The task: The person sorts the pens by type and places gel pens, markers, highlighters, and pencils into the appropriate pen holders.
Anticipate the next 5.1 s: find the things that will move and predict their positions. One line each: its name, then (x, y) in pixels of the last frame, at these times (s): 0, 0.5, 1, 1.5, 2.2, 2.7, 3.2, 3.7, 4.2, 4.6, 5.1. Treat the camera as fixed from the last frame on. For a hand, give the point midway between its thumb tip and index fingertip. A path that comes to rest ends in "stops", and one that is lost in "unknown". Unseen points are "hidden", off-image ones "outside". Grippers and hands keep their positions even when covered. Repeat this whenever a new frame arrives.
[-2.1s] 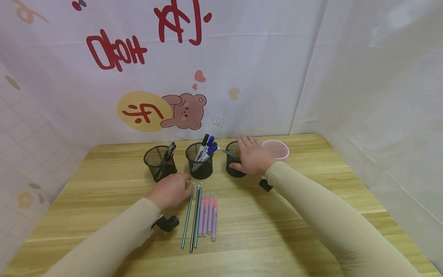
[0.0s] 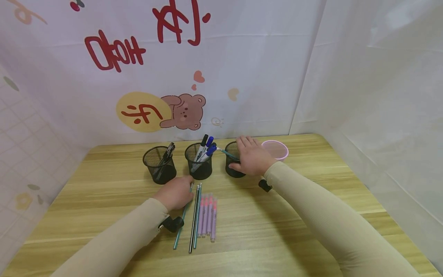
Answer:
teal pencil with white eraser: (183, 216) (182, 216) (182, 212) (186, 200) (196, 177) (197, 161) (194, 149) (192, 142) (194, 142) (201, 143) (207, 145)
left hand: (191, 190) (191, 190) (192, 183) (194, 167) (190, 147) (182, 138) (172, 131) (167, 129) (169, 129) (176, 130) (184, 132)

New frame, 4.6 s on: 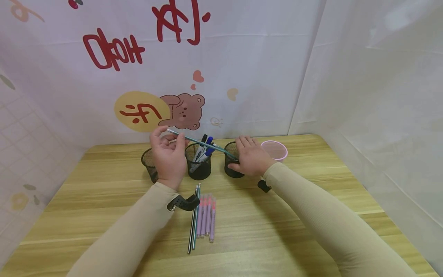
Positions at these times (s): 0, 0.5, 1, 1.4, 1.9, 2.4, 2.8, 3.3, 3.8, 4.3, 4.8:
teal pencil with white eraser: (200, 143) (207, 145) (212, 147) (217, 149) (221, 151) (225, 152) (228, 153) (231, 156) stops
left hand: (175, 130) (183, 131) (190, 134) (196, 136) (200, 138) (204, 141) (207, 142) (208, 144) (210, 149) (210, 158) (205, 168)

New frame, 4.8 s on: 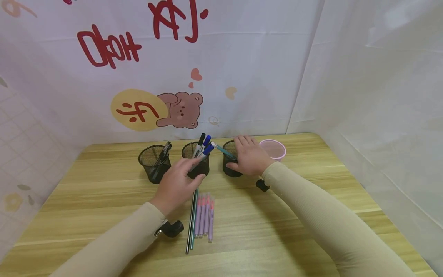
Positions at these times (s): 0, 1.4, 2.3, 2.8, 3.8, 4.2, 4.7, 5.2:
black pencil with white eraser: (190, 219) (190, 219) (190, 219) (190, 219) (176, 219) (177, 219) (178, 216) (182, 211)
left hand: (203, 168) (195, 190) (195, 189) (196, 189) (191, 195) (190, 195) (189, 190) (193, 182)

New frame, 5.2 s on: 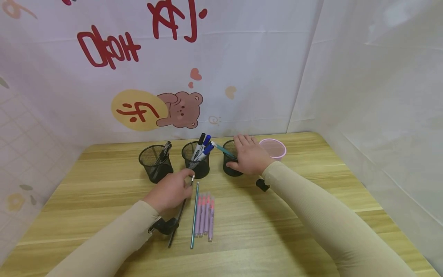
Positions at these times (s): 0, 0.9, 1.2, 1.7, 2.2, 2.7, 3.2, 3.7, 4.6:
black pencil with white eraser: (181, 211) (192, 195) (194, 188) (198, 175) (197, 162) (195, 152) (194, 144) (198, 142) (206, 145)
left hand: (193, 182) (196, 165) (196, 159) (191, 147) (184, 139) (176, 134) (173, 131) (175, 131) (185, 133)

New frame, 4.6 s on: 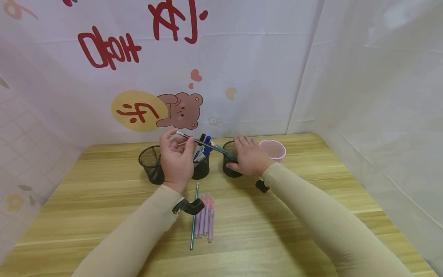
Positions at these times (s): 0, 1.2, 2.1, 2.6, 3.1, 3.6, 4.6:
black pencil with white eraser: (206, 145) (214, 149) (222, 152) (228, 154) stops
left hand: (185, 134) (191, 138) (200, 143) (204, 145) (204, 148) (201, 158) (196, 183)

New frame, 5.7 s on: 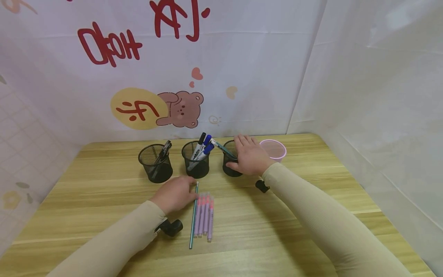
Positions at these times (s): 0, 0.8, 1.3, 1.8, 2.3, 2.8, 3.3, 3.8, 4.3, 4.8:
teal pencil with white eraser: (194, 215) (192, 215) (190, 217) (188, 217) (186, 216) (185, 211) (188, 205) (192, 198) (196, 188) (200, 172)
left hand: (197, 190) (195, 188) (194, 192) (191, 193) (191, 192) (192, 185) (195, 178) (196, 171) (196, 161) (192, 148)

